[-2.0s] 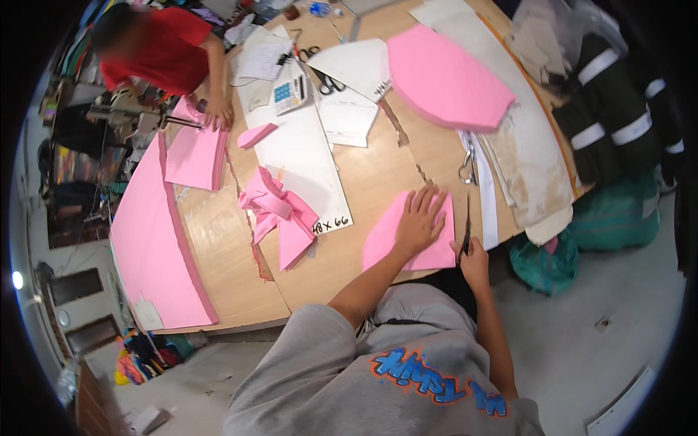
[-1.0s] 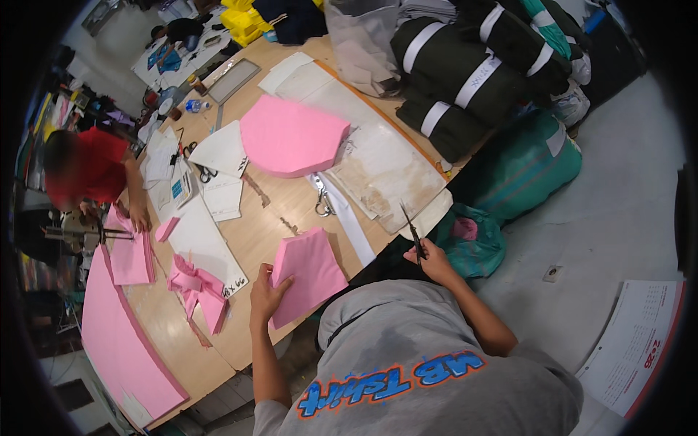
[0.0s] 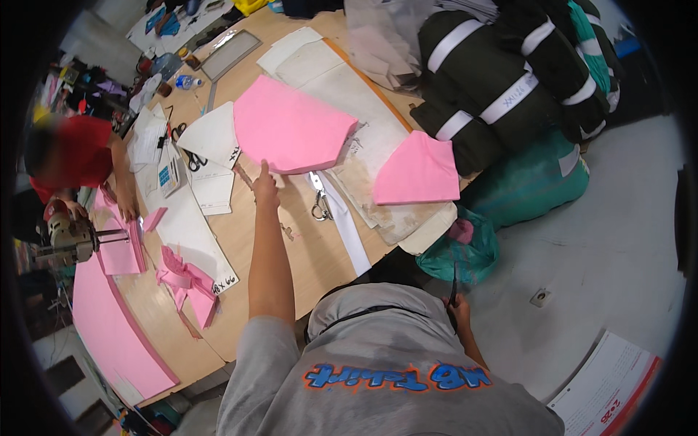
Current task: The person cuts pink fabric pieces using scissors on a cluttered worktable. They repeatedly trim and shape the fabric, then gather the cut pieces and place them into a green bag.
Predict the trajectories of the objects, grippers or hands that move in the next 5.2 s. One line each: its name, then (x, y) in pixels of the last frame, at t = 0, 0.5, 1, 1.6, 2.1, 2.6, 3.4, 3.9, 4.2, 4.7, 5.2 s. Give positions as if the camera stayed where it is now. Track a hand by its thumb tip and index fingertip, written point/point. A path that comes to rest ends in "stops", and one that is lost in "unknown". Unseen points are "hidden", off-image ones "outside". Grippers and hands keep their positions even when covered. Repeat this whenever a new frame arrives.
black-handled scissors: (454, 288) (451, 293) (442, 285) (302, 250) (319, 268) (349, 276) (336, 297) stops
large curved pink fabric stack: (290, 128) (287, 123) (254, 226) (258, 229) (259, 227) (259, 228) (258, 251) stops
left hand: (267, 160)/(269, 169) (266, 132)/(255, 131) (230, 248)/(230, 244) (263, 267)/(264, 265) (270, 262)/(275, 254) (284, 272)/(279, 265) (285, 287)/(279, 281) (310, 281)/(293, 257) (313, 284)/(293, 257) (316, 285)/(293, 256) unknown
right hand: (443, 297)/(451, 302) (441, 303)/(449, 308) (431, 295)/(443, 299) (305, 270)/(318, 265) (320, 284)/(330, 282) (342, 293)/(352, 294) (331, 320)/(350, 312) (323, 320)/(342, 311) stops

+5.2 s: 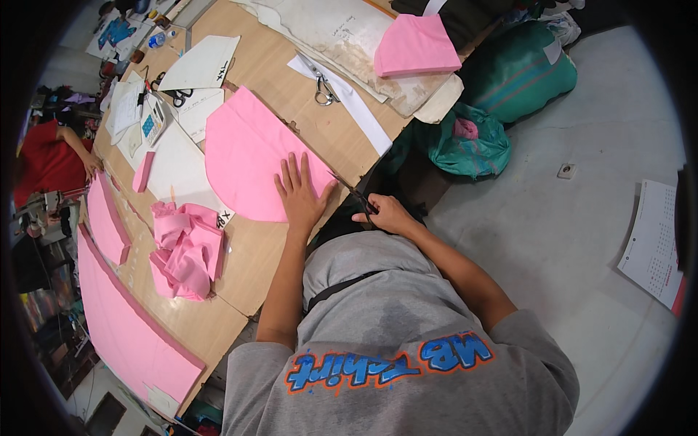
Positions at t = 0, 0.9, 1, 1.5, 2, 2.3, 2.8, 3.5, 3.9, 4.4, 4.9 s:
black-handled scissors: (354, 192) (351, 191) (351, 190) (341, 180) (347, 183) (341, 180) (343, 181) (330, 146) (296, 131) stops
right hand: (353, 219)/(375, 213) (346, 213)/(368, 209) (346, 213)/(368, 209) (337, 207)/(359, 200) (342, 207)/(364, 204) (338, 205)/(360, 199) (337, 203)/(357, 202) (321, 171)/(344, 169) (287, 156)/(313, 150) stops

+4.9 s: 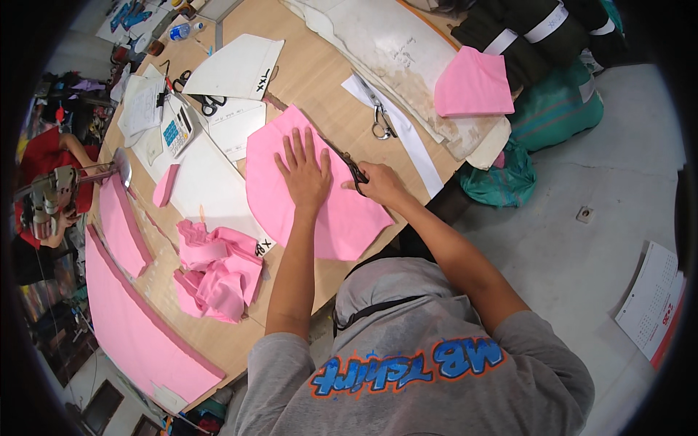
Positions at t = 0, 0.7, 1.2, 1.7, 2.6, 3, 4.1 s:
black-handled scissors: (346, 158) (341, 154) (339, 150) (337, 148) (336, 143) (334, 142) (328, 134)
right hand: (340, 188)/(363, 180) (334, 180)/(361, 172) (330, 178)/(356, 170) (326, 174)/(353, 166) (326, 168)/(356, 164) (325, 167)/(355, 163) (321, 158)/(349, 155)

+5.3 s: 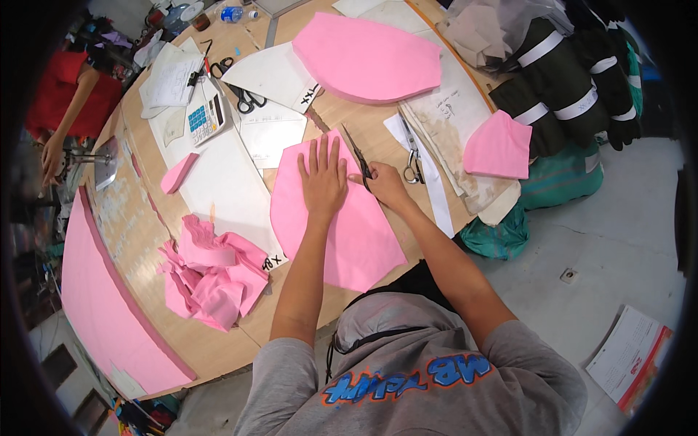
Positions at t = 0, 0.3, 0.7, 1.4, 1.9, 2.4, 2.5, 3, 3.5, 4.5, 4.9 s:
black-handled scissors: (360, 158) (385, 179) (390, 225) (393, 242) (362, 211) (358, 213) (367, 212) (436, 201) (442, 265) (431, 257) (430, 255)
large curved pink fabric stack: (332, 214) (332, 214) (327, 209) (323, 236) (315, 283) (315, 279) (319, 280) (351, 229) (353, 238) stops
left hand: (343, 161)/(335, 138) (332, 176)/(322, 153) (326, 264)/(304, 261) (309, 274)/(292, 259) (280, 310)/(271, 293) (281, 312)/(272, 307) (281, 309)/(272, 304) (293, 239)/(269, 230) (412, 241)/(410, 214) (414, 249)/(403, 220) (412, 246)/(402, 216)
right hand: (350, 179)/(374, 183) (374, 200)/(393, 206) (383, 246)/(398, 242) (387, 260)/(396, 256) (365, 240)/(380, 226) (357, 245)/(373, 226) (365, 245)/(380, 230) (424, 225)/(433, 224) (432, 289)/(449, 286) (426, 283)/(442, 276) (428, 282)/(441, 272)

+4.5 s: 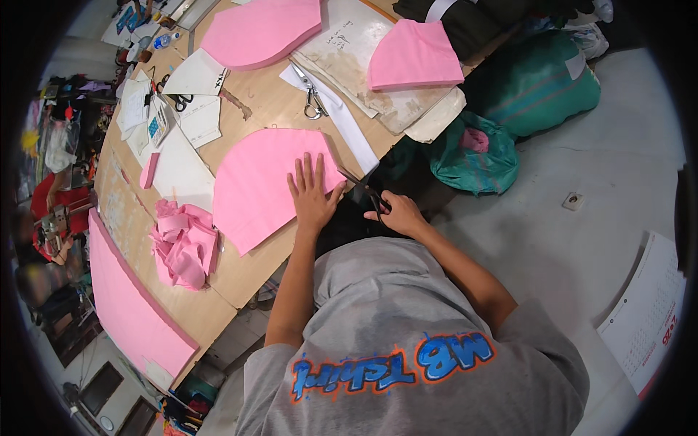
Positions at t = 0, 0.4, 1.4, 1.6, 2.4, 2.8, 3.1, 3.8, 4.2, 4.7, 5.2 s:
black-handled scissors: (366, 189) (365, 187) (362, 187) (364, 189) (361, 187) (358, 186) (354, 185) (354, 185) (359, 184) (355, 180) (352, 180)
right hand: (365, 218)/(388, 209) (367, 215)/(386, 204) (362, 213)/(384, 208) (364, 213)/(384, 208) (361, 212)/(382, 213) (354, 213)/(378, 212) (348, 209)/(370, 208) (346, 207)/(369, 210) (354, 211)/(375, 207) (350, 204)/(370, 204) (348, 202)/(365, 204)

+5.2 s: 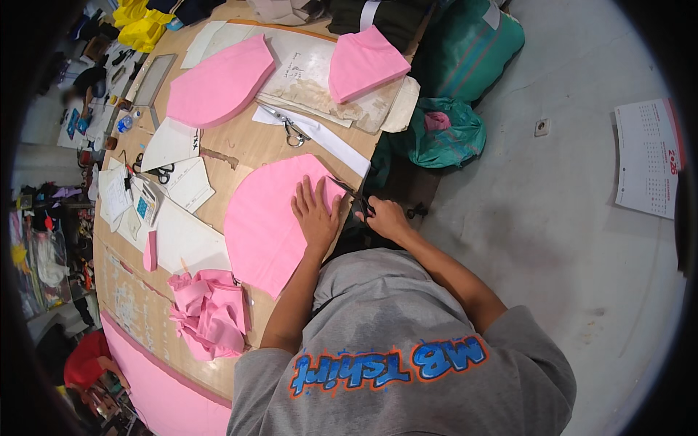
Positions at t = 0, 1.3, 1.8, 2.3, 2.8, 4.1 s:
black-handled scissors: (352, 193) (351, 190) (351, 189) (351, 192) (350, 190) (343, 182)
right hand: (357, 214)/(373, 210) (350, 215)/(371, 210) (347, 214)/(370, 210) (345, 211)/(367, 212) (340, 207)/(360, 208) (334, 199)/(355, 201)

